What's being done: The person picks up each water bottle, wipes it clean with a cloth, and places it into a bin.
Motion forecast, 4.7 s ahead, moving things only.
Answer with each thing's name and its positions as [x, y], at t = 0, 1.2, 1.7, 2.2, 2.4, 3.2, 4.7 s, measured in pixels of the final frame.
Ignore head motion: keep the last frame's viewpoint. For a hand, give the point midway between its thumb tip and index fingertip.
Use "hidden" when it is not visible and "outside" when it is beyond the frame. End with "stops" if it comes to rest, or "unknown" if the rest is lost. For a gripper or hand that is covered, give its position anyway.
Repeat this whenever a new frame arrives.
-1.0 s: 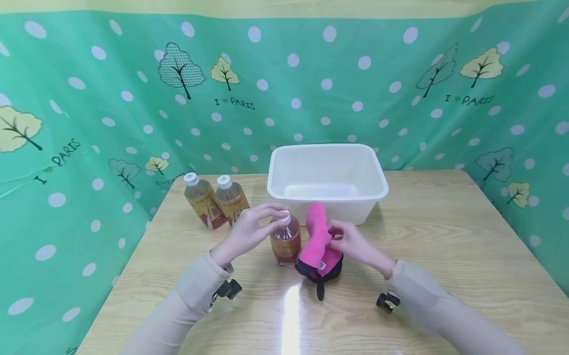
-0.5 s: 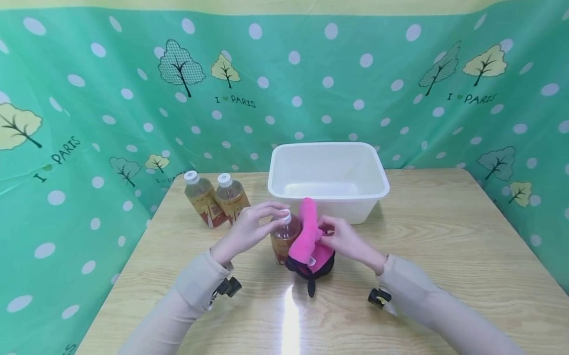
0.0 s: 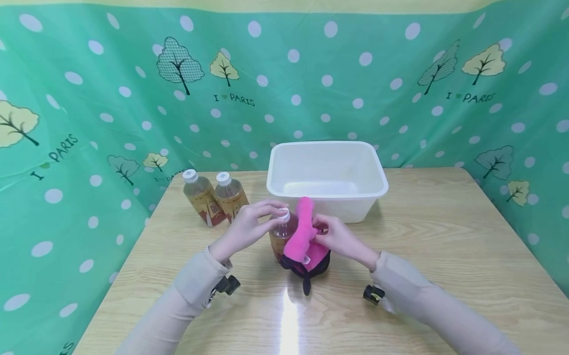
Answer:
pink cloth mitt with black trim: [306, 244] [307, 250] [306, 241] [308, 245] [308, 252] [306, 241] [310, 257]

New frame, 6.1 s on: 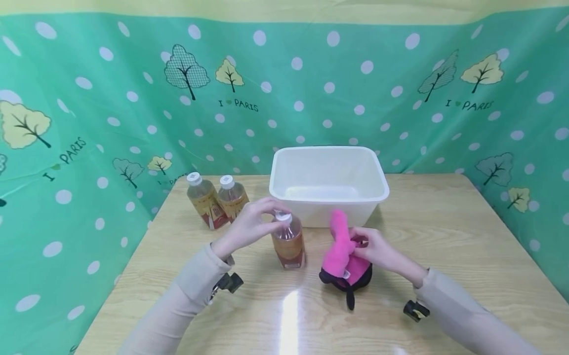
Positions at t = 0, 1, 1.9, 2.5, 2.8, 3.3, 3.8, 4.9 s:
amber drink bottle with white cap: [288, 243] [292, 167] [305, 165] [298, 174] [297, 176] [295, 176] [293, 175] [291, 174]
pink cloth mitt with black trim: [345, 258] [364, 269] [367, 272] [369, 275] [370, 275] [369, 273] stops
left hand: [285, 219] [294, 134] [310, 139] [302, 149] [300, 151] [298, 154] [299, 149] [262, 158]
right hand: [346, 251] [363, 262] stops

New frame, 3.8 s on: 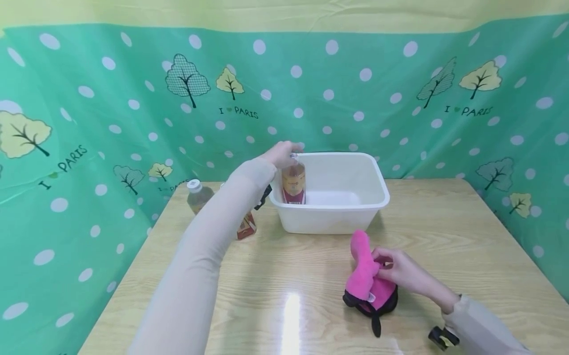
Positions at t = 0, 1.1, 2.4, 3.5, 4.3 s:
amber drink bottle with white cap: [244, 224] [244, 224] [237, 210] [237, 212] [249, 224]
left hand: [299, 155] [262, 165] [227, 185] [226, 188] [242, 202]

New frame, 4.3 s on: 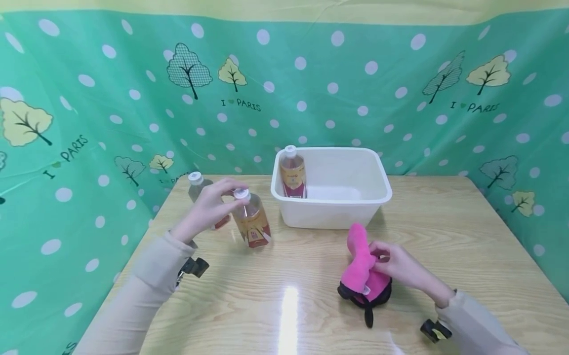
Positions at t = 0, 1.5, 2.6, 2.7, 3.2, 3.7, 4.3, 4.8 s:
amber drink bottle with white cap: [251, 219] [296, 240] stops
pink cloth mitt with black trim: [364, 272] [351, 265] [318, 251] [318, 251] [318, 253] [319, 262] [319, 249] [318, 246]
left hand: [243, 196] [296, 218] stops
right hand: [364, 265] [352, 258] [319, 242] [318, 242] [315, 242] [314, 248] [318, 240] [315, 232]

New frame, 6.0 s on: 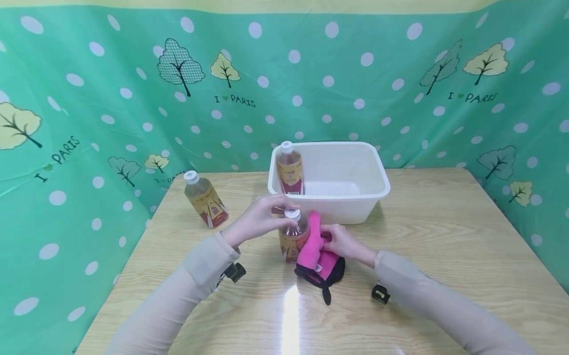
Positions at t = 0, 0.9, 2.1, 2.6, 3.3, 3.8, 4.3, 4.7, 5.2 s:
pink cloth mitt with black trim: [318, 256] [317, 243] [318, 258] [327, 255] [343, 257] stops
right hand: [314, 244] [314, 234] [312, 246] [327, 248] [345, 249] stops

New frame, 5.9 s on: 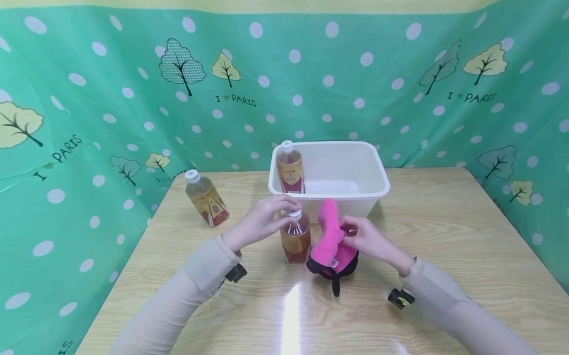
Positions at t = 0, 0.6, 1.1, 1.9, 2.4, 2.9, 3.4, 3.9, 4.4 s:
pink cloth mitt with black trim: [333, 247] [323, 243] [318, 245] [319, 253] [320, 257] [319, 248] [319, 244] [319, 244] [319, 252]
right hand: [334, 238] [323, 234] [317, 235] [316, 244] [316, 247] [318, 240] [318, 235] [316, 234] [316, 242]

